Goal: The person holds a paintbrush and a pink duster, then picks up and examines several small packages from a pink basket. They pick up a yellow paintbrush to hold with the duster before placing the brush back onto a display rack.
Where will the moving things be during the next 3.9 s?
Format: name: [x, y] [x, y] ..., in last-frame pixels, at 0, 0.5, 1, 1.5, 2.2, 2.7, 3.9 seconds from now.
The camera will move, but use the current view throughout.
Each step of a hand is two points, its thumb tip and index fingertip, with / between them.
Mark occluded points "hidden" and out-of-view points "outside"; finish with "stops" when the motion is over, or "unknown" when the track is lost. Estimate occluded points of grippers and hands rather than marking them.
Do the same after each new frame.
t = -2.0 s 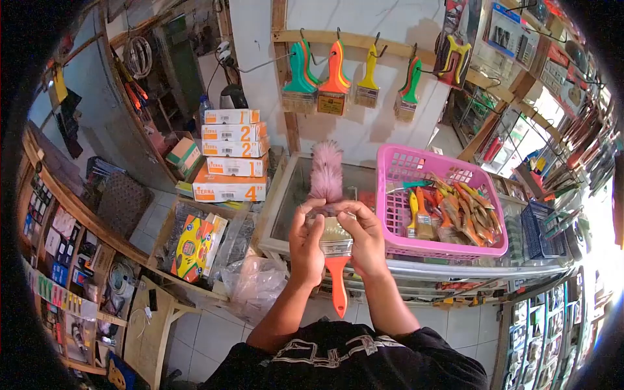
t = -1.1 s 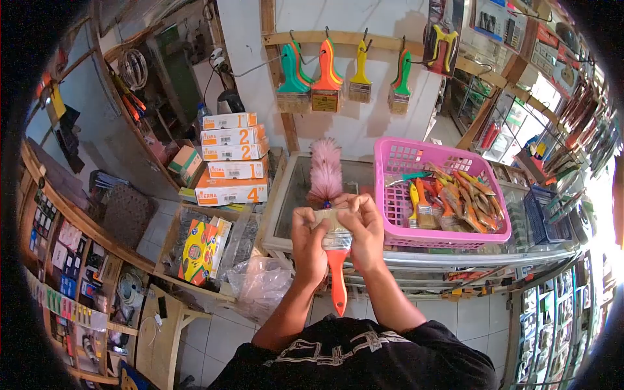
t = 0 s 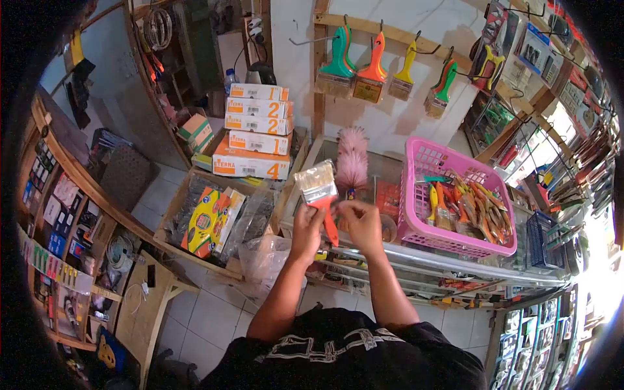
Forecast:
red-orange paintbrush: [322, 200] [293, 195] [272, 181] [276, 195] [260, 195] [264, 192] [273, 196]
pink feather duster: [352, 166] [347, 166] [275, 205] [315, 188] [299, 188] [306, 186] [313, 194]
left hand: [322, 207]/[323, 197] [288, 196]/[296, 190] [261, 210]/[267, 200] [266, 206]/[278, 200] [250, 207]/[263, 198] [253, 204]/[266, 193] [271, 219]/[271, 200]
right hand: [342, 207]/[338, 205] [342, 199]/[355, 189] [313, 241]/[316, 240] [328, 249]/[335, 240] [313, 247]/[319, 236] [320, 249]/[328, 239] [324, 258]/[333, 246]

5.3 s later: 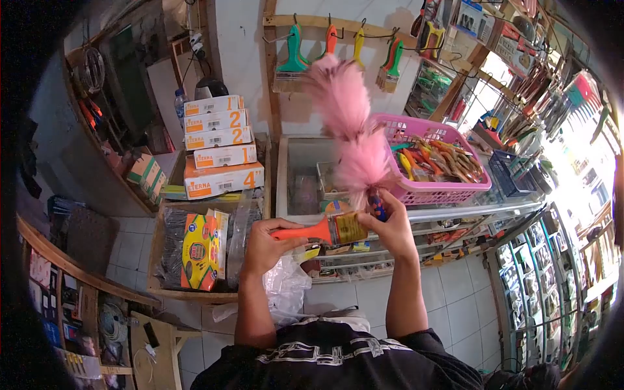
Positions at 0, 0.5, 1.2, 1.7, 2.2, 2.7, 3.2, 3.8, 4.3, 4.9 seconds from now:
red-orange paintbrush: [324, 230] [307, 231] [295, 187] [304, 213] [294, 211] [279, 204] [294, 220] [282, 213] [338, 218] [308, 179]
pink feather duster: [357, 144] [313, 177] [295, 222] [308, 188] [336, 174] [328, 191] [325, 181] [343, 162] [350, 154] [290, 206]
left hand: [304, 242]/[302, 223] [303, 211]/[294, 195] [281, 217]/[287, 210] [287, 219]/[301, 209] [288, 226]/[286, 208] [272, 220]/[271, 200] [285, 231]/[281, 215] [279, 235]/[269, 219] [331, 258]/[321, 223] [284, 223]/[276, 207]
right hand: [358, 216]/[363, 200] [328, 246]/[329, 226] [348, 244]/[349, 228] [348, 229]/[351, 214] [361, 240]/[364, 225] [359, 244]/[363, 228] [345, 241]/[346, 233] [340, 219]/[335, 220] [336, 225]/[336, 214] [342, 243]/[345, 235]

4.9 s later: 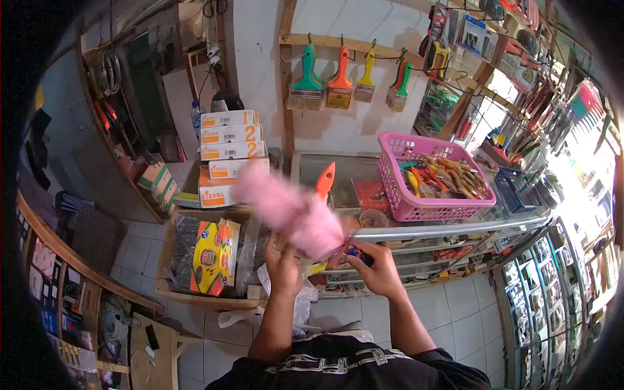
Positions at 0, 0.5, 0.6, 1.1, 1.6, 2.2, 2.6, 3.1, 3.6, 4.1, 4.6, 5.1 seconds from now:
red-orange paintbrush: [320, 193] [295, 192] [279, 218] [280, 211] [291, 214] [300, 214] [304, 220] [310, 212] [338, 172] [358, 92] stops
pink feather duster: [302, 216] [301, 215] [318, 198] [302, 217] [326, 202] [334, 165] [347, 169] [339, 173] stops
left hand: [296, 233]/[289, 218] [277, 235]/[267, 222] [272, 233]/[262, 222] [268, 231]/[259, 216] [280, 226]/[273, 213] [286, 227]/[282, 217] [291, 235]/[286, 225] [297, 228]/[294, 219] [325, 192]/[317, 182] [351, 118]/[343, 97] [348, 108]/[345, 93] [348, 105]/[348, 98]
right hand: [350, 254]/[353, 247] [342, 253]/[345, 240] [344, 253]/[345, 239] [346, 249]/[348, 237] [350, 252]/[353, 241] [345, 214]/[350, 201] [346, 205]/[354, 193] [338, 213]/[352, 195] [337, 204]/[339, 180] [368, 120]/[368, 98] [364, 110]/[361, 87] [363, 110]/[359, 87]

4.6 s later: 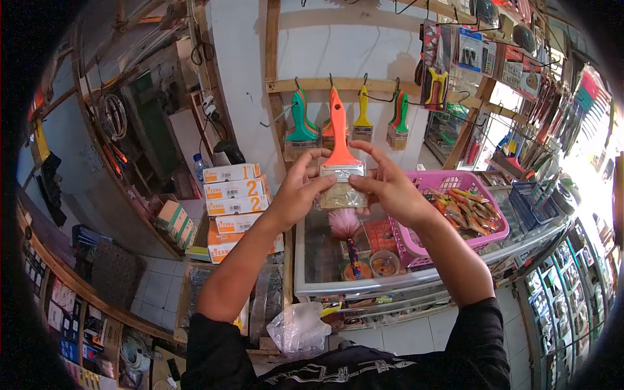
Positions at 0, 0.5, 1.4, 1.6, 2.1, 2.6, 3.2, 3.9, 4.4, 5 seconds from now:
red-orange paintbrush: [340, 158] [340, 159] [333, 144] [334, 138] [335, 129] stops
wide orange paintbrush: hidden hidden hidden hidden hidden hidden [433, 218] [433, 218] [448, 222] [456, 217]
left hand: [334, 178]/[333, 156] [334, 175]/[336, 161] [326, 161]/[319, 155] [330, 155]/[321, 148] [331, 148]/[318, 139] [361, 190]/[359, 166] [421, 223]/[420, 215] [459, 227]/[448, 224] [459, 233]/[445, 221] [462, 218]/[458, 210]
right hand: [352, 178]/[348, 148] [350, 181]/[346, 148] [339, 156]/[343, 181] [341, 149]/[342, 170] [342, 142]/[346, 164] [372, 205]/[381, 210] [458, 218]/[456, 210] [470, 222]/[466, 210] [477, 215]/[471, 204] [475, 219]/[470, 206]

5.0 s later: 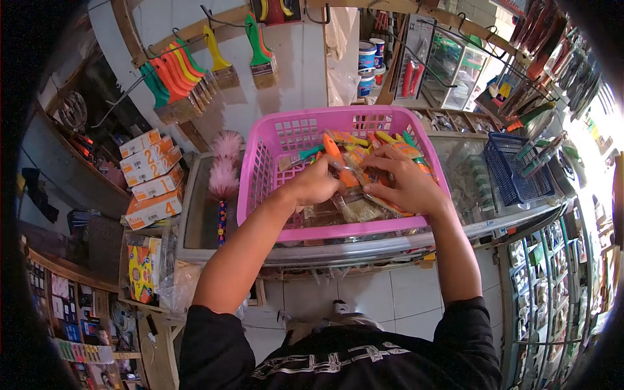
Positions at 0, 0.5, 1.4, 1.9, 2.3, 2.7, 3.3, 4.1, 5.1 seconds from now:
pink feather duster: [224, 178] [224, 178] [224, 178] [224, 178] [224, 178] [224, 178] [224, 178] [222, 180] [181, 238]
wide orange paintbrush: [347, 180] [332, 157] [303, 138] [262, 168] [261, 174] [236, 164] [208, 179] [173, 244] [124, 245]
yellow paintbrush: hidden hidden [354, 157] [340, 168] [344, 166] [343, 162] [338, 176] stops
left hand: [348, 186]/[350, 170] [317, 146]/[322, 144] [280, 147]/[286, 149] [235, 179]/[243, 179] [232, 184]/[239, 186] [209, 182]/[214, 182] [199, 226]/[188, 183] [172, 265]/[165, 247] [140, 266]/[143, 253]
right hand: [367, 191]/[366, 167] [368, 194]/[364, 162] [345, 178]/[346, 145] [315, 187]/[311, 163] [297, 207]/[287, 178] [294, 193]/[290, 180] [222, 224]/[215, 184] [207, 238]/[210, 213] [206, 270]/[201, 260]

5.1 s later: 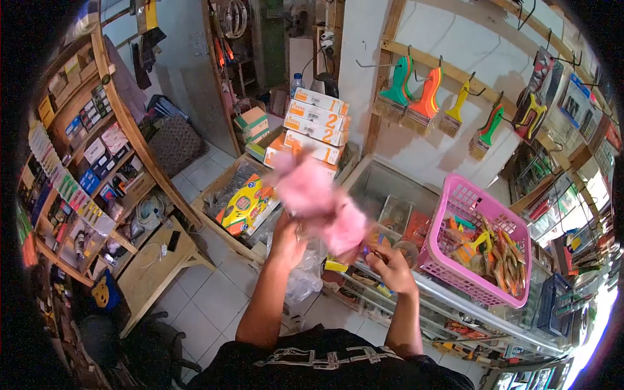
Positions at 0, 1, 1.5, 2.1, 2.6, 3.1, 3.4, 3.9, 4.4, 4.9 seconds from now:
pink feather duster: [327, 210] [367, 205] [393, 198] [374, 204] [350, 218] [354, 182] [377, 179] [414, 180] [406, 172] [419, 173]
wide orange paintbrush: [281, 175] [339, 175] [355, 179] [345, 181] [352, 175] [338, 192] [336, 187] [342, 186] [378, 196] [374, 202]
left hand: [299, 209]/[305, 200] [315, 169]/[354, 158] [326, 172]/[361, 161] [323, 171]/[365, 163] [331, 179]/[375, 172] [332, 178]/[360, 175] [315, 175]/[350, 170] [326, 177]/[347, 168] [378, 205]/[379, 189] [365, 220]/[375, 209]
right hand: [370, 257]/[365, 245] [394, 259]/[398, 251] [400, 266]/[405, 255] [391, 268]/[395, 252] [390, 263]/[397, 247] [395, 234]/[401, 219] [404, 237]/[410, 224] [405, 245]/[411, 237] [387, 235]/[401, 224] [394, 230]/[398, 228]

